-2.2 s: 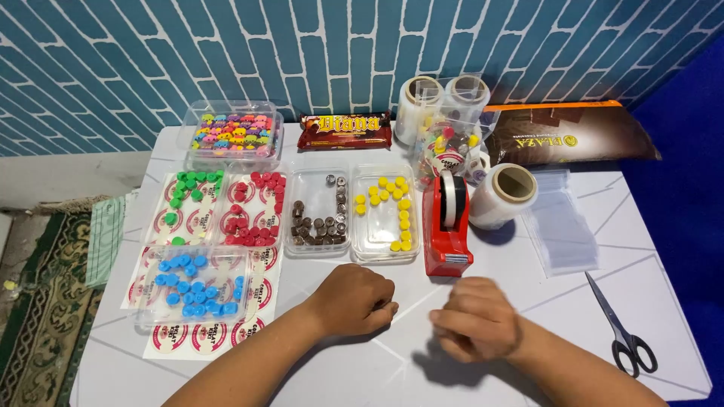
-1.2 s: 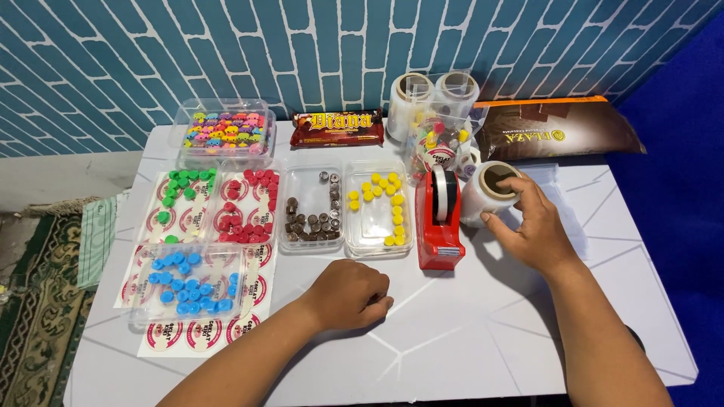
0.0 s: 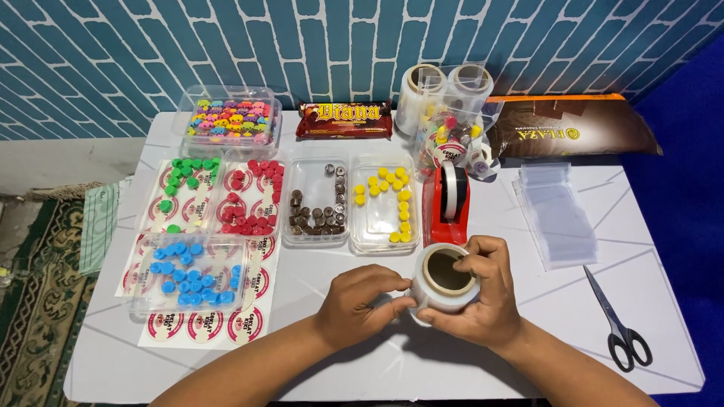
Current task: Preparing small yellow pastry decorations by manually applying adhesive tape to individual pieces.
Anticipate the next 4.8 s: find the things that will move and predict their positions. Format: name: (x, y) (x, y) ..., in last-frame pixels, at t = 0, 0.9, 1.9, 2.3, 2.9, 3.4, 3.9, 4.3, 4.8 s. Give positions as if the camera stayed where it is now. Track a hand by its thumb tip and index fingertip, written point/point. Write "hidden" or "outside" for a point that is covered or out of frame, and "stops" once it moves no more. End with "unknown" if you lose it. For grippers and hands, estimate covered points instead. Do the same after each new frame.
roll of clear plastic film: (442, 284) (455, 296) (455, 290) (443, 297) (450, 290) stops
left hand: (413, 304)/(407, 285) (403, 314)/(407, 310) (380, 286)/(381, 288) (356, 273)/(359, 276) (363, 272)/(362, 276) (362, 272)/(361, 277) (364, 274)/(361, 277) (363, 275)/(359, 275) (364, 212)/(363, 207)
right hand: (420, 314)/(459, 266) (437, 327)/(475, 262) (463, 318)/(472, 252) (418, 333)/(442, 263) (426, 323)/(446, 260) (454, 342)/(443, 259) (380, 281)/(391, 270) (381, 274)/(391, 276) (385, 276)/(384, 272)

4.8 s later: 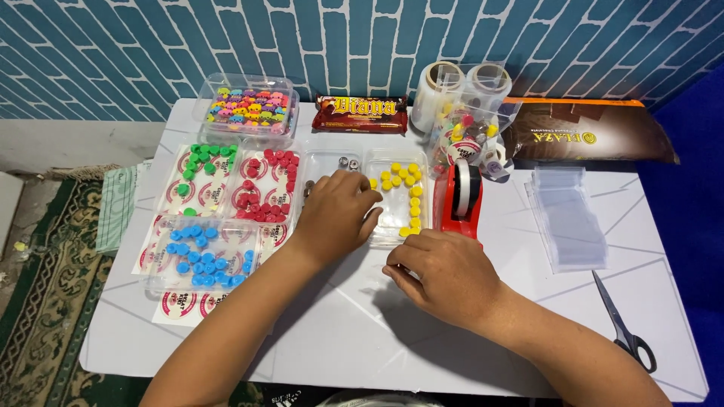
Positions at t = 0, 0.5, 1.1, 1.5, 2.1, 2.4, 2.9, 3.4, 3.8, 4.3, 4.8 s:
small yellow candy piece: hidden hidden (373, 210) (369, 263) (349, 261) (359, 247) (373, 227) stops
left hand: (375, 205)/(374, 200) (378, 210)/(373, 201) (376, 218)/(372, 203) (370, 279)/(368, 255) (351, 267)/(353, 256) (376, 229)/(381, 222) (386, 284)/(390, 253) (379, 266)/(382, 269) (376, 273)/(376, 273) stops
right hand: (394, 267)/(393, 264) (394, 269)/(393, 265) (395, 267)/(394, 262) (397, 263)/(396, 257) (396, 263)/(396, 256) (397, 264)/(397, 257) (394, 266)/(394, 259) (391, 259)/(390, 258) (531, 273)/(526, 259) (609, 360)/(606, 315) (636, 375)/(639, 328)

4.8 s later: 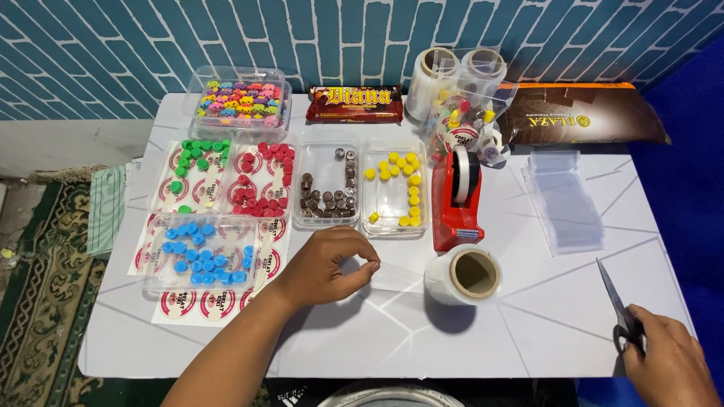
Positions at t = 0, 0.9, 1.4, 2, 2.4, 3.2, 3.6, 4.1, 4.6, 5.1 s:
black-handled scissors: (624, 317) (568, 258) (500, 265) (450, 278) (422, 279) hidden hidden hidden (406, 353) (412, 344)
left hand: (378, 264)/(376, 266) (376, 265)/(375, 268) (374, 266)/(375, 268) (374, 266)/(373, 270) (372, 269)/(372, 270) (369, 266)/(367, 270) (365, 265)/(364, 268) (360, 262)/(358, 264) (351, 247)/(349, 248) (347, 242)/(345, 241)
right hand: (632, 351)/(634, 306) (562, 292)/(548, 250) (531, 288)/(500, 249) (502, 295)/(486, 264) (479, 275)/(481, 296) (448, 290)/(448, 298) (436, 291)/(442, 288) (429, 298)/(433, 297) (457, 354)/(439, 347) (451, 354)/(442, 341)

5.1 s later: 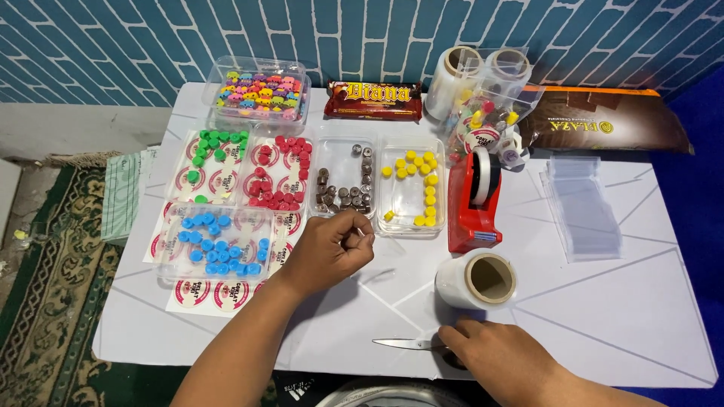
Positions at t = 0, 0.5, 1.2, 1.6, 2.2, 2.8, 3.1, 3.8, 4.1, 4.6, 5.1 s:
roll of clear plastic film: (476, 280) (480, 283) (548, 178) (541, 179) stops
small yellow candy piece: (388, 215) (388, 215) (388, 215) (388, 215) (388, 215) (388, 215) (388, 215) (388, 215) (387, 216) (394, 198) (426, 285)
small piece of clear film: (378, 253) (379, 253) (372, 249) (376, 252) (393, 266) (413, 265) (412, 266) (406, 271) stops
left hand: (365, 240)/(364, 239) (367, 240)/(364, 241) (361, 233)/(361, 234) (365, 237)/(365, 239) (383, 254)/(379, 256) (391, 252)/(393, 252) (393, 254)/(391, 255) (386, 255)/(384, 255) stops
right hand: (462, 357)/(454, 344) (462, 312)/(494, 241) (529, 185)/(574, 142) (532, 191)/(588, 138) (399, 290)/(399, 262) (437, 259)/(436, 246) (434, 259)/(429, 250) (431, 243)/(423, 234) (414, 214)/(394, 211) (402, 200)/(393, 192) (431, 288)/(423, 288)

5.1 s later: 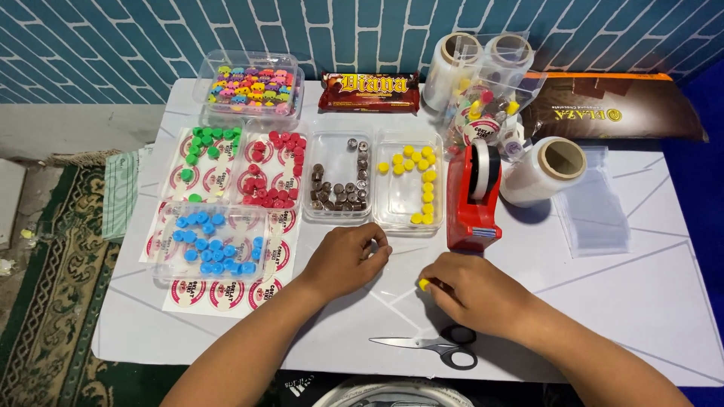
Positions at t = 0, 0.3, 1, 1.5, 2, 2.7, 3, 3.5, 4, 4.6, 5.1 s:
black-handled scissors: (429, 344) (429, 344) (429, 344) (429, 344) (429, 345) (457, 323) (463, 313) (471, 312) (488, 324) (479, 322) (485, 313)
small yellow candy piece: (424, 284) (446, 291) (437, 285) (421, 240) (408, 202) stops
small piece of clear film: (403, 269) (403, 269) (401, 269) (401, 268) (403, 265) (390, 260) (392, 262) (413, 270) (406, 310) (401, 316) (399, 311)
left hand: (385, 250)/(381, 252) (386, 252)/(381, 255) (385, 248)/(380, 250) (385, 253)/(381, 253) (388, 252)/(385, 254) (384, 241)/(381, 242) (385, 247)/(381, 243) (409, 249)/(407, 245) (426, 295)/(423, 288) (430, 299)/(429, 291) (424, 291)/(423, 287)
right hand: (429, 287)/(421, 286) (451, 293)/(442, 284) (441, 290)/(435, 278) (423, 207)/(407, 190) (461, 356)/(441, 329) (480, 344)/(464, 326) (467, 337)/(449, 307) (463, 366)/(459, 302) (509, 380)/(486, 326) (500, 361)/(505, 345) (509, 343)/(510, 339)

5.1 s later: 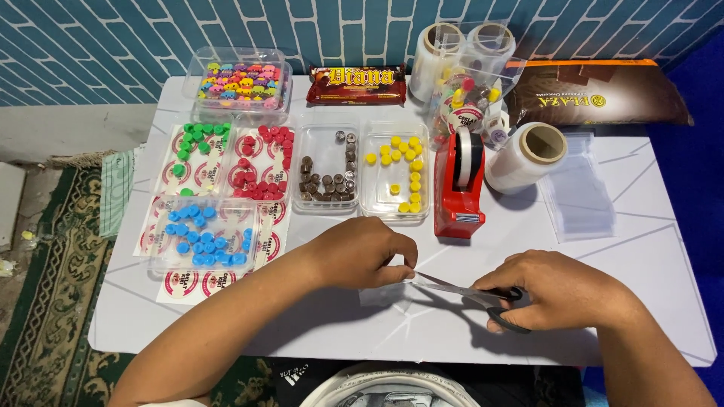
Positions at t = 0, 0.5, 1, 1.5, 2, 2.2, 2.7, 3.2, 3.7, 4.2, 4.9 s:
black-handled scissors: (469, 294) (487, 290) (478, 286) (464, 288) (462, 297) (463, 297) (464, 302) (457, 294) (452, 291) stops
small piece of clear film: (385, 294) (380, 295) (375, 296) (382, 297) (388, 299) (390, 300) (394, 294) (397, 292) (401, 292) (404, 292) (408, 295)
left hand: (409, 273)/(409, 270) (380, 268)/(381, 270) (397, 265)/(399, 268) (398, 268)/(390, 270) (414, 275)/(414, 275) (416, 274)/(416, 274) (418, 283)/(418, 279) (420, 276)/(421, 277) (424, 276)/(422, 275) (423, 277)/(423, 278) (431, 282)/(430, 283)
right hand: (492, 322)/(493, 319) (499, 322)/(480, 304) (497, 321)/(475, 298) (482, 324)/(477, 304) (485, 330)/(460, 308) (489, 322)/(458, 308) (484, 335)/(460, 314) (473, 327)/(454, 298) (468, 322)/(449, 288) stops

